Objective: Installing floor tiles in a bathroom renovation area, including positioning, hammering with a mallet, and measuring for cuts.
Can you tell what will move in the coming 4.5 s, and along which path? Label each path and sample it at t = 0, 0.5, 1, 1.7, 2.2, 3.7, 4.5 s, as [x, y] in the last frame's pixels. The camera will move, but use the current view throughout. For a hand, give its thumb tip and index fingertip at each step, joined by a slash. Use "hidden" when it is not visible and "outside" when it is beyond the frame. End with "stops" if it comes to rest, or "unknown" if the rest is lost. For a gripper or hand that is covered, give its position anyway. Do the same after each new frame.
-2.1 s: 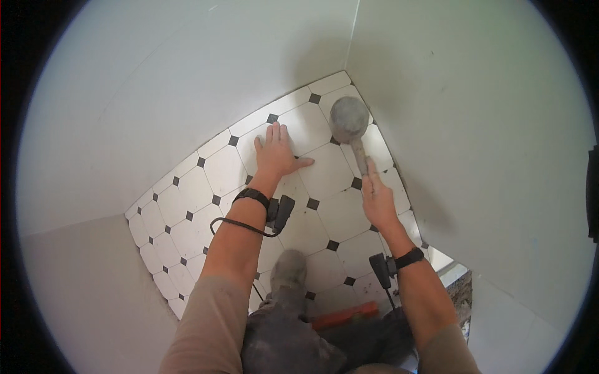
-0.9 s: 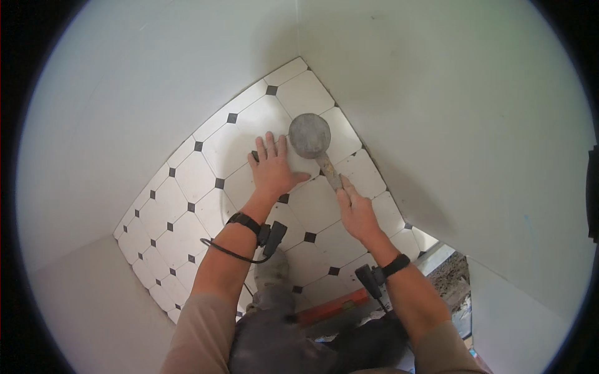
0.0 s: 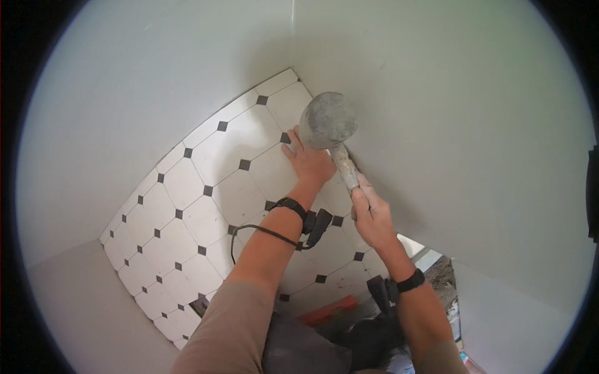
gray rubber mallet with wooden handle: [334, 136] [343, 145] [313, 159] [305, 166] [293, 168] [298, 177] [298, 177]
left hand: [335, 161]/[308, 133] [306, 187]/[284, 145] unknown
right hand: [356, 193]/[355, 176] [357, 201]/[360, 184] [332, 199]/[335, 183] [330, 209]/[331, 192] [324, 205]/[325, 192] outside outside

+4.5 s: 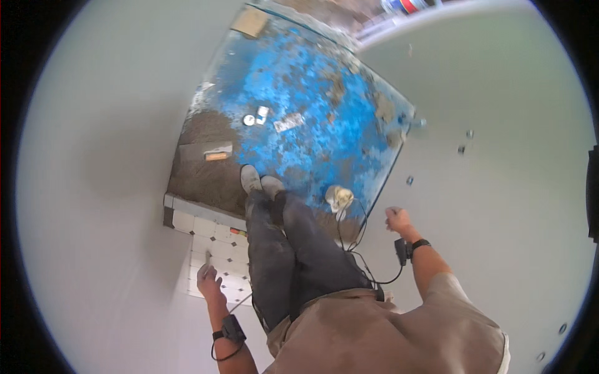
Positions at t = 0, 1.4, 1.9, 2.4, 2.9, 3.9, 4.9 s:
left hand: [206, 272]/[210, 270] [231, 214]/[216, 201] [294, 176]/[282, 170] [269, 55]/[254, 58] outside unknown
right hand: [383, 210]/[380, 212] [410, 165]/[405, 167] [412, 46]/[411, 58] outside outside unknown

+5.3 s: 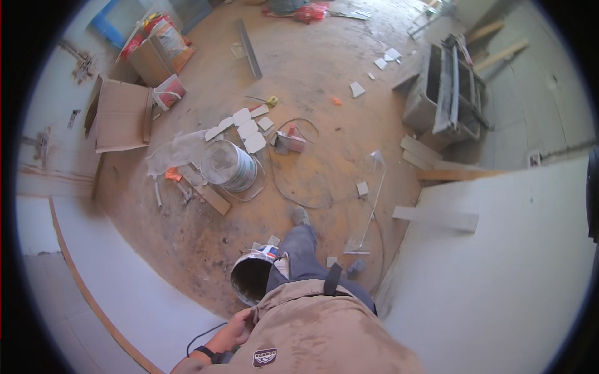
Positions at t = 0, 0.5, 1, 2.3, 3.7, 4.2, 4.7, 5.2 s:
left hand: [258, 324]/[267, 311] [252, 297]/[256, 289] [286, 264]/[290, 260] [330, 179]/[333, 185] [277, 131]/[282, 137] [349, 112]/[356, 122] [345, 102]/[356, 108] [339, 98]/[358, 100]
right hand: [373, 308]/[371, 306] [386, 274]/[383, 273] [400, 136]/[394, 148] [391, 83]/[391, 88] [347, 38]/[352, 40] [277, 68]/[283, 69] [282, 98]/[284, 95] [273, 100]/[274, 94]

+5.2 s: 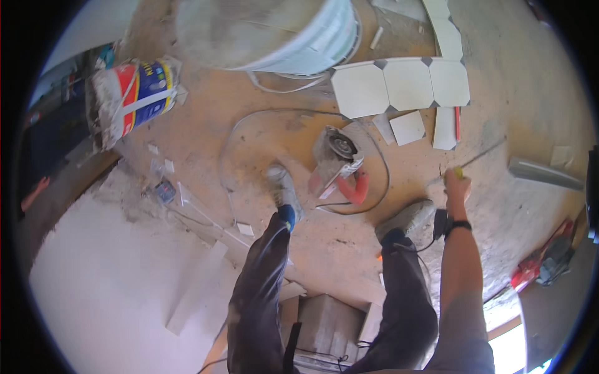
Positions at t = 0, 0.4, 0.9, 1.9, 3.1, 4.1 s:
yellow tape measure: [457, 174] [485, 337] outside [37, 238] [40, 156] hidden
left hand: outside outside [140, 325]/[146, 317] [46, 245]/[48, 236] [42, 151]/[43, 149] unknown
right hand: [446, 172]/[457, 177] [475, 325]/[487, 307] outside [41, 243]/[39, 223] [41, 126]/[44, 126] unknown

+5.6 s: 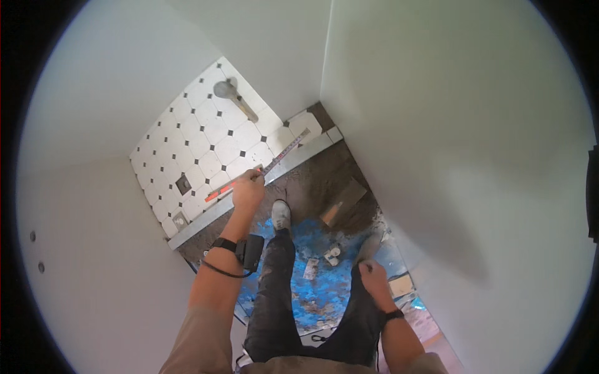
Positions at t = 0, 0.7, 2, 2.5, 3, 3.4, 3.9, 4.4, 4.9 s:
yellow tape measure: [256, 175] [275, 163] [279, 179] [275, 186] [273, 183] [286, 138] [289, 124] stops
left hand: [260, 177]/[259, 175] [279, 161]/[277, 161] [275, 176]/[276, 177] [275, 183]/[275, 184] [276, 179]/[276, 181] [288, 137]/[287, 137] [291, 125]/[291, 123] stops
right hand: [362, 264]/[365, 263] [339, 189]/[337, 177] [334, 131]/[338, 129] [318, 125]/[319, 118] [318, 122]/[322, 111] [335, 191]/[341, 181] [349, 222]/[350, 218] [348, 223]/[350, 223] [346, 223]/[347, 223]

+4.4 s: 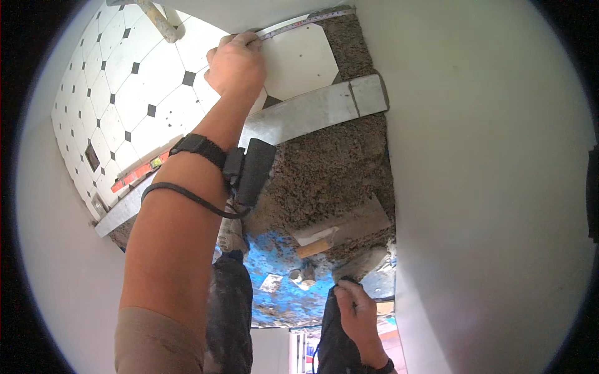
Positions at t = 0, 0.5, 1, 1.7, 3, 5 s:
yellow tape measure: [255, 40] [255, 40] [254, 41] [257, 70] [277, 92] [369, 183]
left hand: [255, 42]/[254, 38] [257, 41]/[255, 37] [255, 42]/[254, 40] [261, 70]/[261, 69] [275, 96]/[276, 93] [303, 316]/[306, 311]
right hand: [341, 292]/[343, 283] [337, 290]/[338, 282] [340, 290]/[340, 282] [341, 292]/[340, 285] [338, 290]/[338, 284] [381, 154]/[378, 163]

